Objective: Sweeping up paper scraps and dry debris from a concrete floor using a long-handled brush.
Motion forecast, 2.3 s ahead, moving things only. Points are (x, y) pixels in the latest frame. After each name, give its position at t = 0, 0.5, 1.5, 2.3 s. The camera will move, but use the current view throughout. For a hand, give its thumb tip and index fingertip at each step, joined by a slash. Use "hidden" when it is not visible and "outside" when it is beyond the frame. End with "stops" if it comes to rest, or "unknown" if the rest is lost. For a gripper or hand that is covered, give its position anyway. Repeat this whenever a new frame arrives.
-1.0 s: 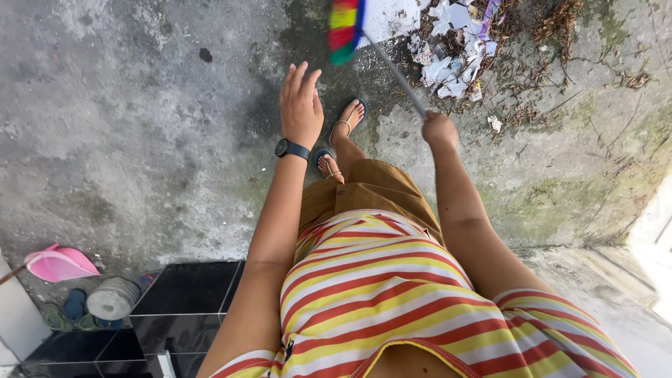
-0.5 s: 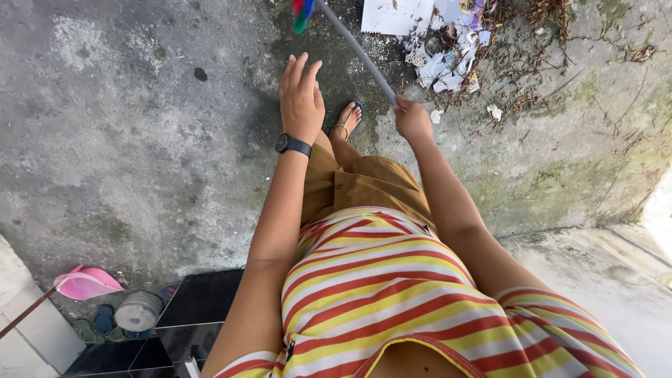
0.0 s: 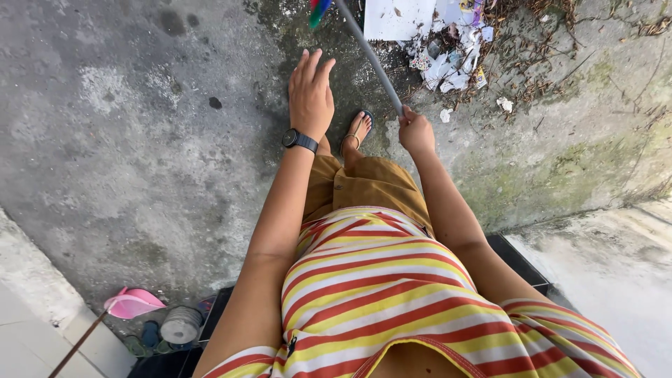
long-handled broom with multicolored bristles: (355, 30) (351, 19) (358, 13) outside
left hand: (325, 82)/(330, 59) (313, 56)/(319, 33) (305, 53)/(313, 32) (294, 33)/(302, 12)
right hand: (403, 116)/(405, 106) (394, 108)/(397, 99) (388, 104)/(393, 95) (384, 86)/(390, 79)

